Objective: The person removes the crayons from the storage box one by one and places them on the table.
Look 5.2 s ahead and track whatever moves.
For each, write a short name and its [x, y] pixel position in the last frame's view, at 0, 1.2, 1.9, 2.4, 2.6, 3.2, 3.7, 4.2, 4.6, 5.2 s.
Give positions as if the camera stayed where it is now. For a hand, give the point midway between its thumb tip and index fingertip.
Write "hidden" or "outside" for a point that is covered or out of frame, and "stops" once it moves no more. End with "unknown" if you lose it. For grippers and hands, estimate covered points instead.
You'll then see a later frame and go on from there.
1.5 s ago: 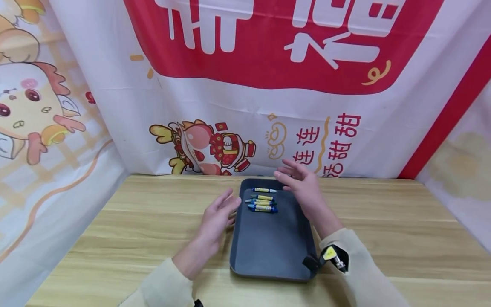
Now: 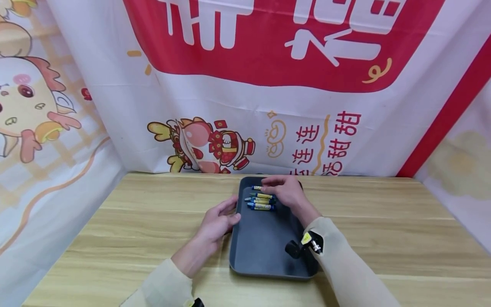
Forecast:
dark green crayon with yellow label: [262, 195] [260, 195] [262, 191] [272, 182] [279, 179] [299, 176] [318, 180] [324, 189] [323, 195] [323, 196]
right hand: [259, 184] [258, 193] [258, 189] [270, 180] [275, 177] [297, 174] [316, 178] [322, 188] [321, 193] [320, 196]

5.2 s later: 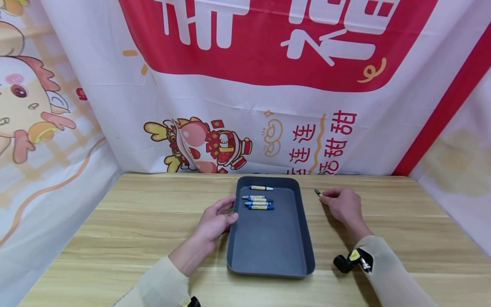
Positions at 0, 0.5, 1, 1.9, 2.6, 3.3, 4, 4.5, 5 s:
blue crayon with yellow label: [259, 203] [259, 203] [259, 203] [259, 203] [259, 203] [257, 202] [257, 201] [258, 195] [263, 184]
right hand: [317, 195] [318, 191] [297, 174] [255, 185] [255, 194] [253, 198] [254, 200] [254, 193] [261, 184]

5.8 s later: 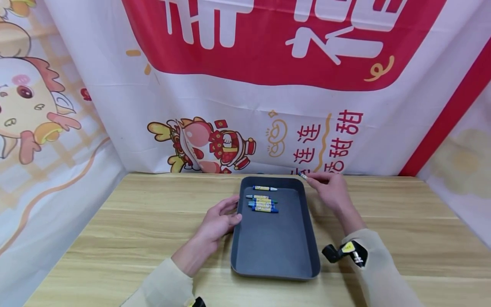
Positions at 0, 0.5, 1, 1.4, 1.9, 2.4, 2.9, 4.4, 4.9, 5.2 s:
blue crayon with yellow label: [306, 178] [327, 183] [329, 190] [328, 192] [329, 194] [328, 194] [331, 197] stops
right hand: [303, 176] [324, 182] [326, 190] [326, 192] [325, 193] [326, 191] [320, 180] [260, 182] [260, 188] [259, 192]

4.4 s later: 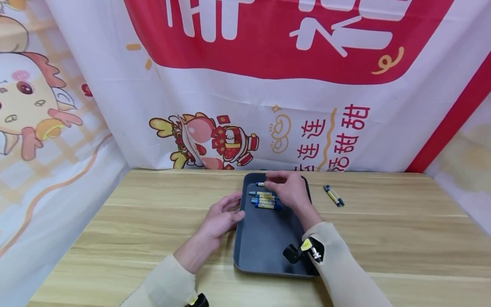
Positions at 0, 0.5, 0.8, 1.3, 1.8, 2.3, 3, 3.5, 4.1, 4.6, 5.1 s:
gray crayon with yellow label: [262, 194] [262, 194] [262, 194] [262, 194] [263, 193] [263, 192] [265, 183] [266, 178] [289, 170] [311, 169] [326, 172]
right hand: [263, 179] [264, 186] [262, 189] [262, 191] [260, 194] [260, 192] [263, 184] [265, 178] [287, 171] [308, 169] [323, 172]

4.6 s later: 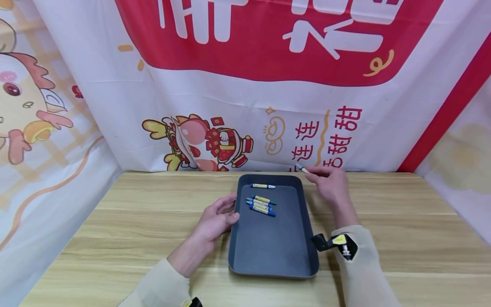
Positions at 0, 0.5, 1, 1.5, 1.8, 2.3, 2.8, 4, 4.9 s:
gray crayon with yellow label: [305, 171] [319, 173] [327, 181] [329, 186] [330, 189] [329, 191] [331, 194] stops
right hand: [302, 170] [317, 173] [324, 183] [326, 185] [327, 188] [327, 190] [323, 180] [267, 179] [258, 196]

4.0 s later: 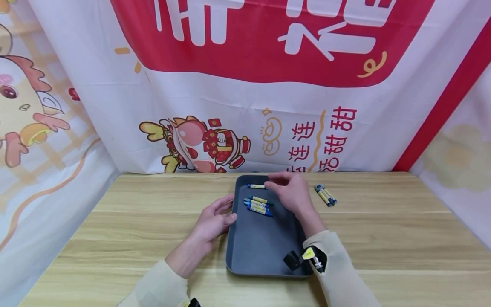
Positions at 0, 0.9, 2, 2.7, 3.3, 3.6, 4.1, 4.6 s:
green crayon with yellow label: [260, 200] [259, 199] [259, 199] [263, 189] [282, 178] [298, 173] [322, 173] [327, 181]
right hand: [264, 179] [255, 197] [255, 198] [260, 188] [279, 177] [295, 173] [320, 174] [324, 181]

